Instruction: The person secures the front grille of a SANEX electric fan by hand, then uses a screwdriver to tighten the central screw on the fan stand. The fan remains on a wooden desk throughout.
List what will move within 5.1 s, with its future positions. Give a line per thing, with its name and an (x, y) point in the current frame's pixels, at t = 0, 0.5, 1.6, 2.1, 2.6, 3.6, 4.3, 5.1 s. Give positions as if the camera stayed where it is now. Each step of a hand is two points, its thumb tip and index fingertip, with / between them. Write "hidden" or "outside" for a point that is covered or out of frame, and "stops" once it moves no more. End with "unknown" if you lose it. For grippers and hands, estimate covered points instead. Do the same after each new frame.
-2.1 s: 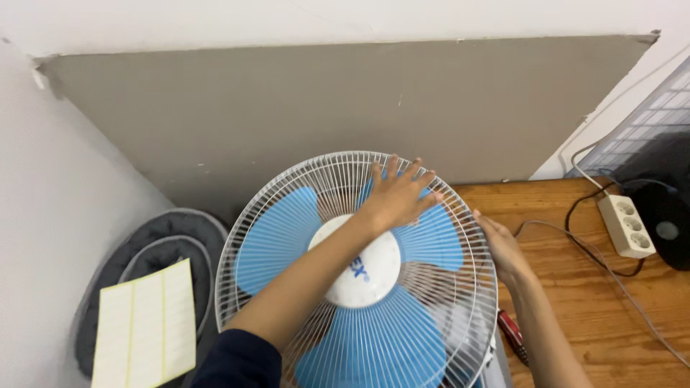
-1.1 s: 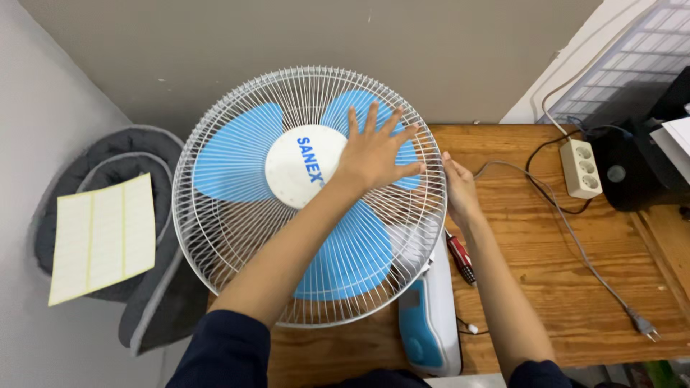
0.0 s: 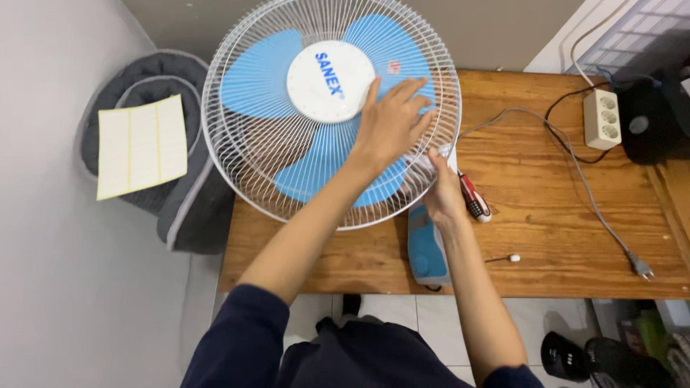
white and blue desk fan: (334, 113) (345, 118) (365, 105) (360, 106) (370, 109) (356, 116) (358, 108) (352, 107)
flag-patterned screwdriver: (469, 191) (469, 191) (469, 191) (469, 191) (469, 191) (464, 181) (497, 162) (488, 151)
left hand: (431, 114)/(426, 105) (408, 187)/(407, 168) (393, 191)/(345, 216) (390, 171)/(362, 181) (379, 179)/(351, 185) (371, 189)/(341, 194) (368, 187)/(346, 185) (367, 187)/(348, 188)
right hand: (434, 151)/(419, 145) (438, 146)/(420, 142) (435, 104)/(411, 116) (428, 117)/(412, 126) (427, 141)/(417, 140) (454, 190)/(462, 169) (495, 172)/(478, 157) (486, 159)/(475, 146)

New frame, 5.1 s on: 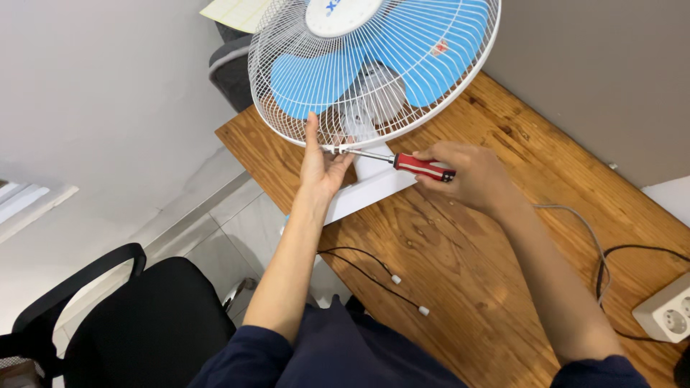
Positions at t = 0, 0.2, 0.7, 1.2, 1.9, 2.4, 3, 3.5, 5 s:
flag-patterned screwdriver: (411, 164) (409, 161) (402, 163) (390, 160) (400, 156) (398, 156) (411, 151) (409, 139) (428, 151)
right hand: (419, 180)/(419, 159) (419, 175)/(421, 159) (418, 172)/(420, 155) (423, 141)/(433, 146) (465, 148)/(459, 150) (464, 156)/(465, 131) (488, 127)/(463, 156) (474, 157)/(465, 150) (487, 168)/(482, 152)

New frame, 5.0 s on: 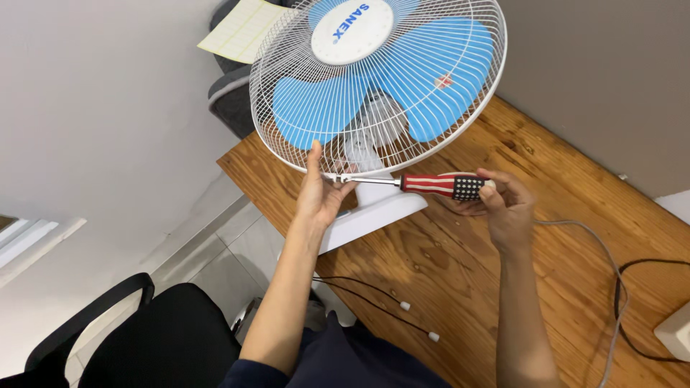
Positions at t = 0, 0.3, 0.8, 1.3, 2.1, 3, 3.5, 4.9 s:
left hand: (314, 143)/(324, 155) (314, 143)/(326, 153) (314, 142)/(323, 153) (311, 143)/(329, 151) (312, 145)/(331, 152) (314, 147)/(336, 154) (316, 149)/(338, 156) (314, 147)/(332, 155)
right hand: (485, 188)/(480, 172) (485, 185)/(478, 170) (480, 184)/(475, 169) (477, 188)/(474, 166) (479, 157)/(459, 163) (473, 175)/(462, 162) (477, 154)/(468, 188) (458, 189)/(461, 161)

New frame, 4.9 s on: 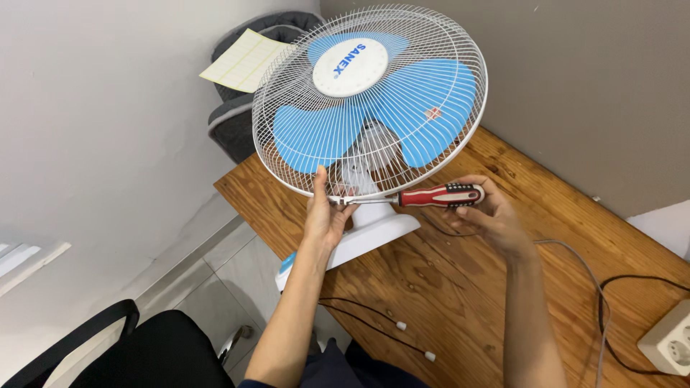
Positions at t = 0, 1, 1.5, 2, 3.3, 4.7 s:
right hand: (458, 208)/(459, 183) (465, 202)/(466, 175) (465, 183)/(463, 204) (460, 210)/(459, 189) (474, 194)/(463, 196) (461, 191)/(460, 186)

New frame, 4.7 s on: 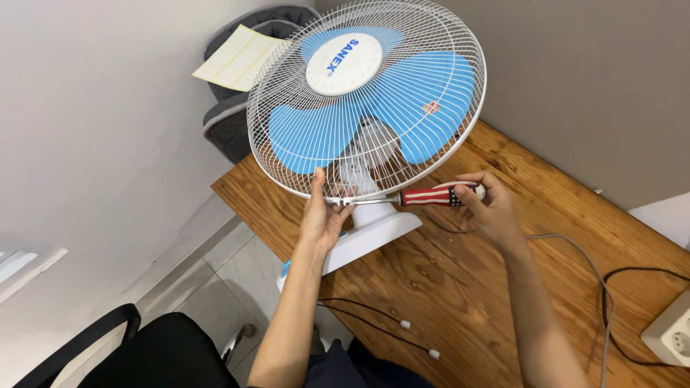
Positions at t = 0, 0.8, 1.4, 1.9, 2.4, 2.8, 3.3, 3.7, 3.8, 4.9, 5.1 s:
right hand: (460, 188)/(458, 183) (468, 183)/(460, 177) (470, 186)/(463, 178) (471, 174)/(460, 195) (460, 207)/(459, 184) (471, 182)/(460, 194) (469, 192)/(468, 177) (468, 198)/(463, 186) (467, 191)/(461, 190) (473, 192)/(466, 185) (477, 179)/(469, 197)

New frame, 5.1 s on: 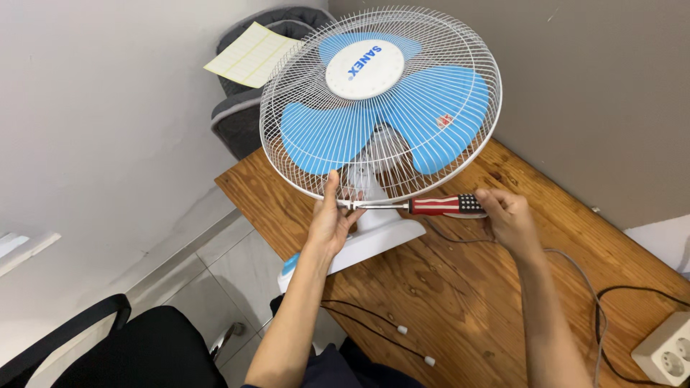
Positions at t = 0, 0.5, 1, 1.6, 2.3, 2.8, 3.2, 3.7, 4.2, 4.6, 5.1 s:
left hand: (332, 174)/(337, 178) (335, 175)/(344, 178) (332, 173)/(341, 175) (331, 173)/(338, 176) (334, 174)/(344, 176) (333, 173)/(340, 176) (335, 173)/(349, 177) stops
right hand: (482, 191)/(473, 208) (488, 188)/(468, 194) (477, 209)/(474, 190) (483, 189)/(469, 209) (480, 207)/(475, 195) (487, 188)/(482, 221) (479, 215)/(477, 197) (486, 193)/(472, 203) (494, 178)/(479, 194) (480, 208)/(482, 184) (484, 182)/(477, 210)

